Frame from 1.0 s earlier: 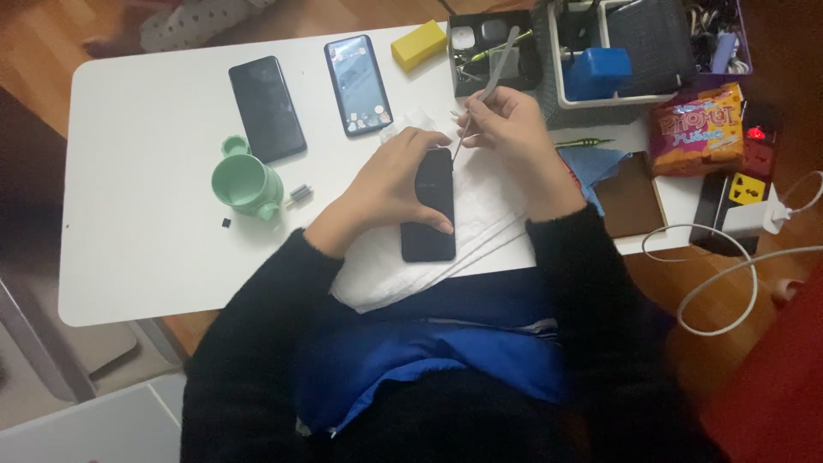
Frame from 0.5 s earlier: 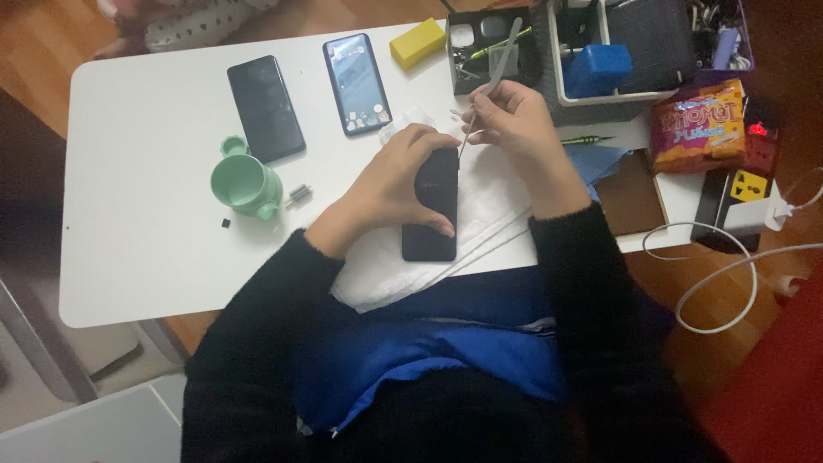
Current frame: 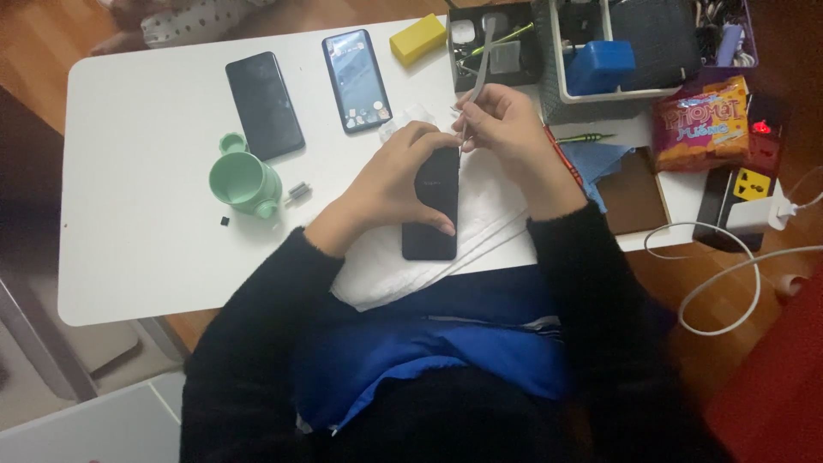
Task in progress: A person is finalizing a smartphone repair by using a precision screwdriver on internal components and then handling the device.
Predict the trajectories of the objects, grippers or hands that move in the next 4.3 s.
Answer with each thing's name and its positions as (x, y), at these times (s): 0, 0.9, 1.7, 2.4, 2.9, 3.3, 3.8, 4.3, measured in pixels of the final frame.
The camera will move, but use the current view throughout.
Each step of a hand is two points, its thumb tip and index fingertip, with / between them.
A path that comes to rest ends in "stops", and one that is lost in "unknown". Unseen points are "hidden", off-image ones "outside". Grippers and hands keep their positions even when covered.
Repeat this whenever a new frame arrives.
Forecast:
dark smartphone with a plain logo back: (432, 203) (434, 202) (422, 194) (420, 185) (410, 175) (413, 196) stops
metal tweezers: (478, 82) (476, 83) (485, 83) (431, 114) (477, 79) (459, 97) (465, 81) (469, 112)
small SIM card tray: hidden hidden (445, 151) (450, 125) (454, 105) (443, 126) (408, 144) (371, 167)
left hand: (455, 232)/(461, 147) (457, 233)/(460, 134) (447, 226)/(442, 114) (441, 210)/(436, 99) (428, 201)/(415, 99) (439, 173)/(427, 131) (405, 142)/(402, 149) (364, 163)/(368, 154)
right hand: (461, 105)/(456, 106) (456, 110)/(459, 119) (471, 99)/(462, 101) (428, 127)/(428, 136) (474, 106)/(466, 102) (449, 111)/(445, 115) (472, 92)/(466, 106) (472, 122)/(482, 115)

